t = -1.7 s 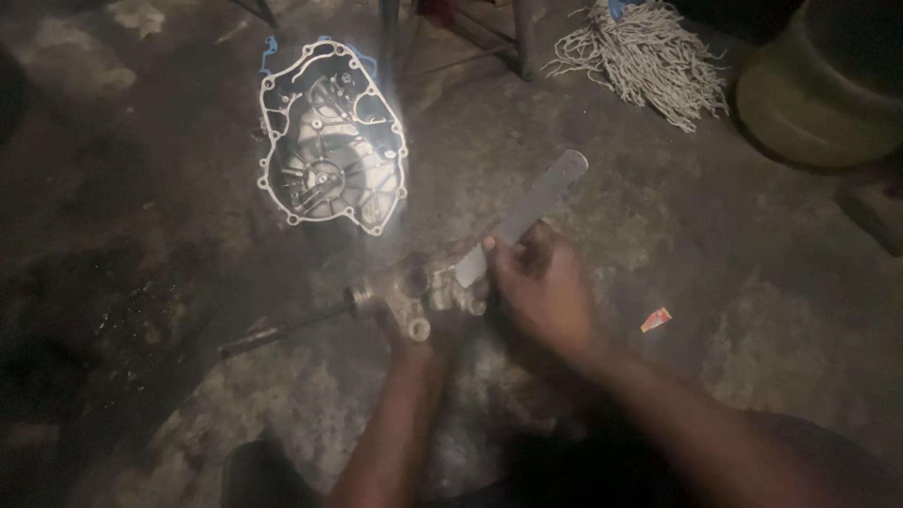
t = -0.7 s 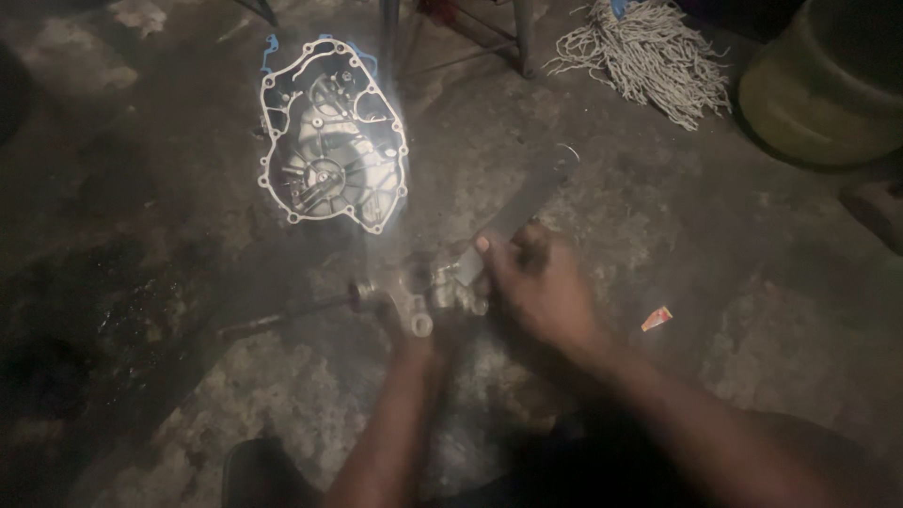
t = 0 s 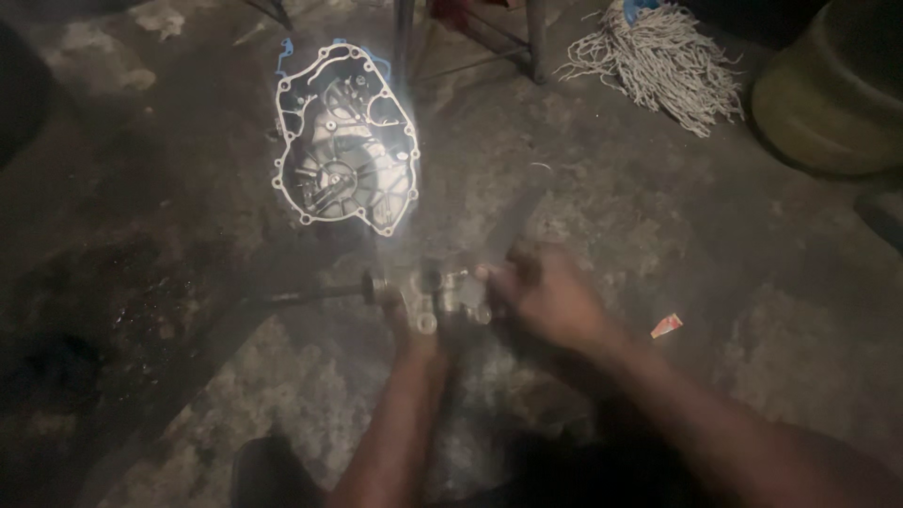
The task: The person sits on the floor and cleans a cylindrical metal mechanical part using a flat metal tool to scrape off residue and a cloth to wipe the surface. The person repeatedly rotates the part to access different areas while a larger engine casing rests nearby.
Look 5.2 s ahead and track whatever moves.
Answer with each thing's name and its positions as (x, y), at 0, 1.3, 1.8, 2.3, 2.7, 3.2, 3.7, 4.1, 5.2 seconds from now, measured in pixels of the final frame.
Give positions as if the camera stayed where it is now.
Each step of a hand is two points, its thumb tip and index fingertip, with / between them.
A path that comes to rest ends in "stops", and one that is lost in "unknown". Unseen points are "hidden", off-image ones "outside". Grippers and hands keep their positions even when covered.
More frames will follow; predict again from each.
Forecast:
flat metal scraper blade: (514, 230) (535, 230) (530, 222) (533, 225) (511, 239) (566, 197) (558, 211) (540, 208) (503, 248)
right hand: (481, 264)/(496, 280) (494, 262)/(496, 254) (490, 257)/(499, 236) (493, 258)/(497, 248) (482, 273)/(489, 257) (509, 231)/(508, 225) (494, 258)/(492, 245) (504, 247)/(520, 246) (481, 263)/(508, 275)

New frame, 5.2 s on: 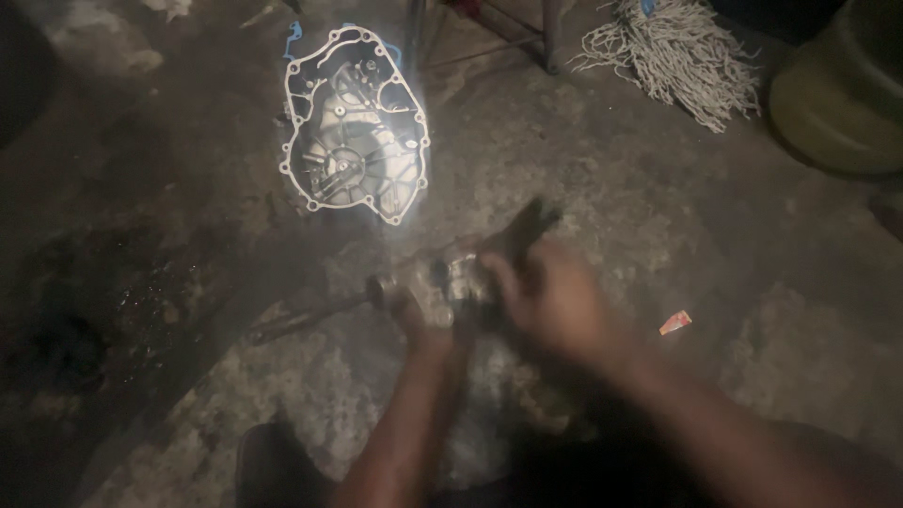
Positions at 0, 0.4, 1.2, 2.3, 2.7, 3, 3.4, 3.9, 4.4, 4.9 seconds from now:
cylindrical metal part with rod: (433, 279) (439, 274) hidden (437, 262) (426, 260) (447, 260) (467, 236) (509, 235) (502, 227) (496, 214)
flat metal scraper blade: (516, 240) (522, 234) (486, 269) (564, 221) (524, 249) (553, 218) (603, 201) (617, 183) (653, 196) (656, 233)
right hand: (494, 254)/(520, 267) (496, 258)/(510, 256) (481, 294)/(492, 297) (522, 255)/(520, 250) (512, 267)/(509, 250) (526, 245)/(535, 240) (556, 207)/(553, 230) (557, 193)/(547, 203) (592, 222)/(588, 197) (614, 254)/(613, 228)

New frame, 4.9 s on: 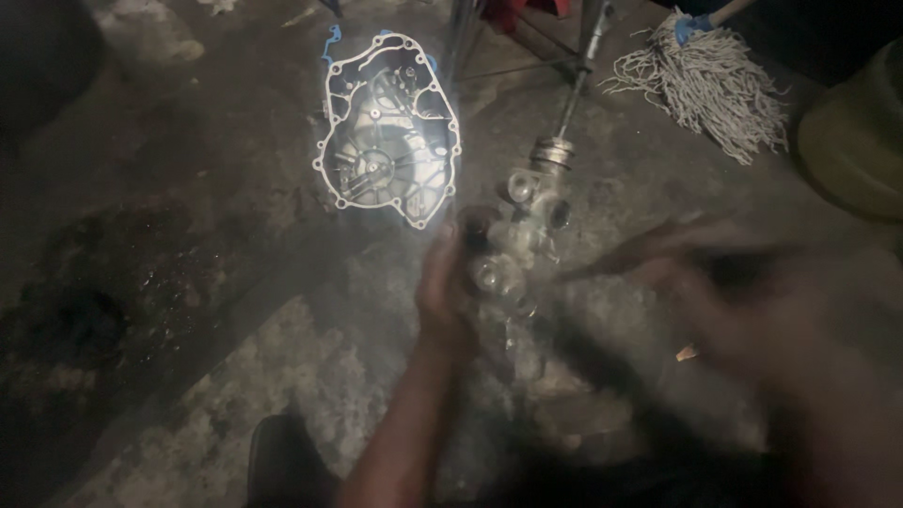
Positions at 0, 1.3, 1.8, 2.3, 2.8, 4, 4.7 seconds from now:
cylindrical metal part with rod: (532, 229) (554, 256) (555, 251) (526, 226) (523, 219) (496, 229) (484, 214)
flat metal scraper blade: (691, 260) (691, 290) (653, 311) (622, 348) (642, 342) (635, 355) (650, 339)
left hand: (445, 233)/(489, 214) (453, 222)/(514, 226) (463, 231)/(506, 225) (455, 237)/(472, 213) (448, 237)/(461, 210) (445, 254)/(444, 215) (443, 260)/(431, 222)
right hand: (647, 278)/(647, 252) (660, 310)/(625, 270) (614, 294)/(608, 260) (584, 334)/(577, 310) (591, 311)/(590, 349) (590, 323)/(577, 316) (571, 345)/(552, 316)

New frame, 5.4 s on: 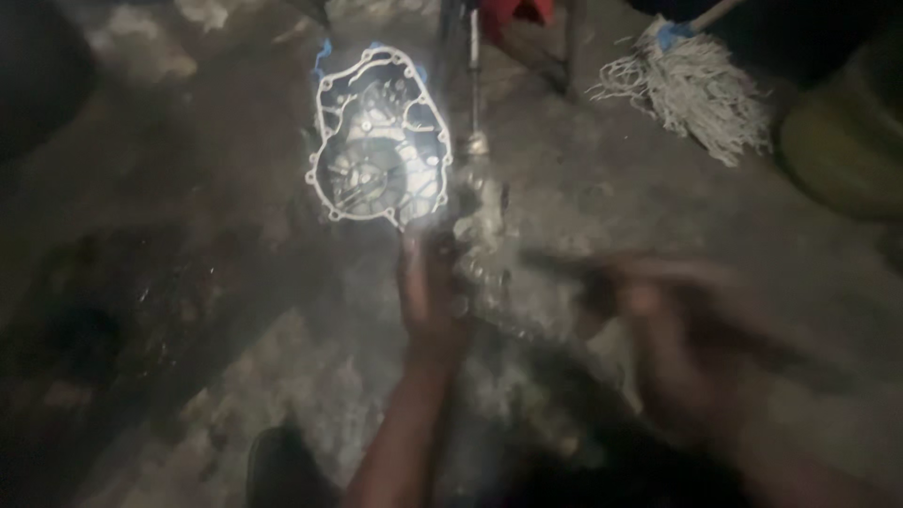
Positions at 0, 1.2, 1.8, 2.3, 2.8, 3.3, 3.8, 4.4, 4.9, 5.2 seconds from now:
cylindrical metal part with rod: (484, 226) (520, 254) (504, 241) (494, 238) (517, 250) (549, 255) (542, 270) (548, 264) (536, 272) (546, 274)
flat metal scraper blade: (684, 310) (687, 270) (721, 279) (709, 279) (728, 278) (729, 272) (669, 299) (764, 222) (770, 197) (747, 213)
left hand: (423, 255)/(446, 230) (464, 263)/(492, 260) (446, 259)/(470, 253) (446, 259)/(459, 234) (442, 249)/(488, 241) (466, 245)/(524, 245) (461, 249)/(522, 250) (459, 248)/(512, 250) (468, 253)/(507, 252) (465, 249)/(513, 256)
right hand: (621, 302)/(594, 294) (631, 264)/(618, 263) (653, 272)/(640, 264) (624, 264)/(610, 264) (658, 271)/(625, 259) (605, 286)/(593, 268) (614, 296)/(602, 276) (612, 274)/(591, 265) (676, 212)/(664, 218) (614, 256)/(608, 254)

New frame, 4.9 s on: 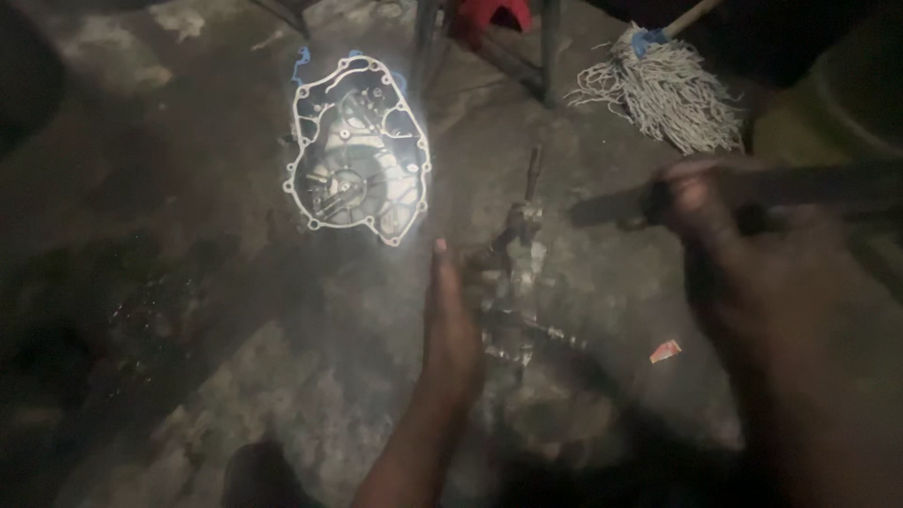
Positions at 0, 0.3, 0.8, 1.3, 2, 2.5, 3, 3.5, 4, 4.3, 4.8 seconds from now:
cylindrical metal part with rod: (518, 272) (527, 275) (525, 266) (535, 272) (537, 287) (539, 286) (537, 280) (543, 273) (533, 264) (476, 238) (468, 263)
flat metal scraper blade: (741, 193) (721, 210) (699, 204) (677, 219) (646, 242) (663, 251) (663, 240) (654, 236) (656, 231) (636, 246) (650, 216)
left hand: (449, 255)/(488, 253) (446, 251)/(495, 257) (444, 246)/(497, 260) (452, 248)/(507, 259) (461, 245)/(520, 265) (452, 243)/(516, 262) (455, 247)/(508, 257) (448, 242)/(508, 252) (442, 241)/(497, 248) (449, 255)/(470, 242) (430, 243)/(459, 208)
right hand: (651, 210)/(640, 216) (593, 255)/(588, 253) (612, 240)/(610, 244) (604, 234)/(596, 239) (605, 261)/(596, 257) (631, 266)/(624, 264) (619, 256)/(609, 249) (606, 243)/(599, 243) (603, 242)/(596, 245) (618, 233)/(594, 235) (649, 201)/(611, 209)

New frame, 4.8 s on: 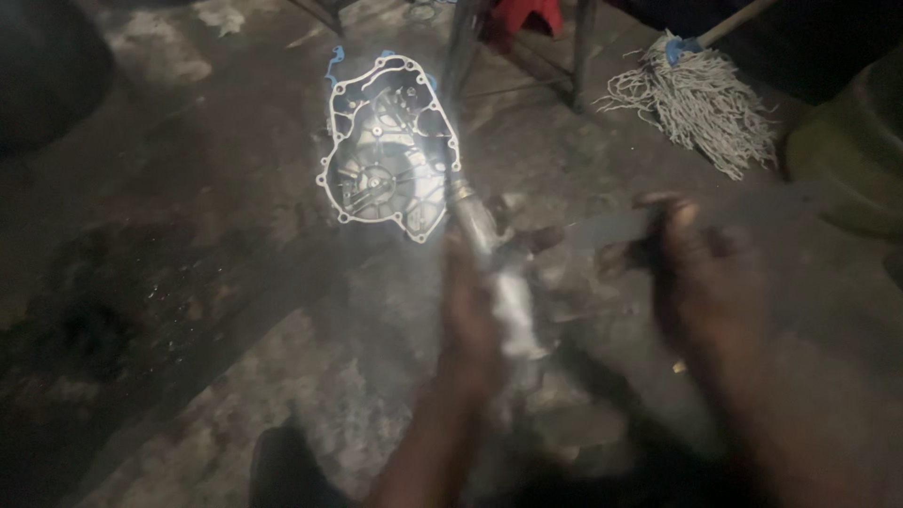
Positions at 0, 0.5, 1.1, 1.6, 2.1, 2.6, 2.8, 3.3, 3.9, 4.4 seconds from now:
cylindrical metal part with rod: (497, 258) (484, 267) (441, 261) (433, 250) (452, 256) (449, 257) (420, 265) (417, 247) (413, 251) (401, 249)
flat metal scraper blade: (684, 219) (646, 294) (607, 249) (545, 324) (552, 290) (543, 328) (557, 309) (540, 315) (538, 318) (553, 305)
left hand: (461, 236)/(489, 204) (454, 247)/(508, 211) (415, 242)/(441, 223) (400, 243)/(428, 204) (414, 248)/(443, 236) (442, 248)/(422, 226) (405, 252)/(402, 227) (407, 236)/(402, 217) (406, 238)/(394, 209) (376, 242)/(386, 208)
right hand: (685, 203)/(644, 210) (596, 314)/(570, 308) (591, 257)/(581, 268) (546, 346)/(540, 279) (554, 324)/(570, 316) (542, 329)/(540, 310) (555, 315)/(558, 299) (550, 335)/(542, 301) (538, 328)/(536, 308) (555, 314)/(562, 326)

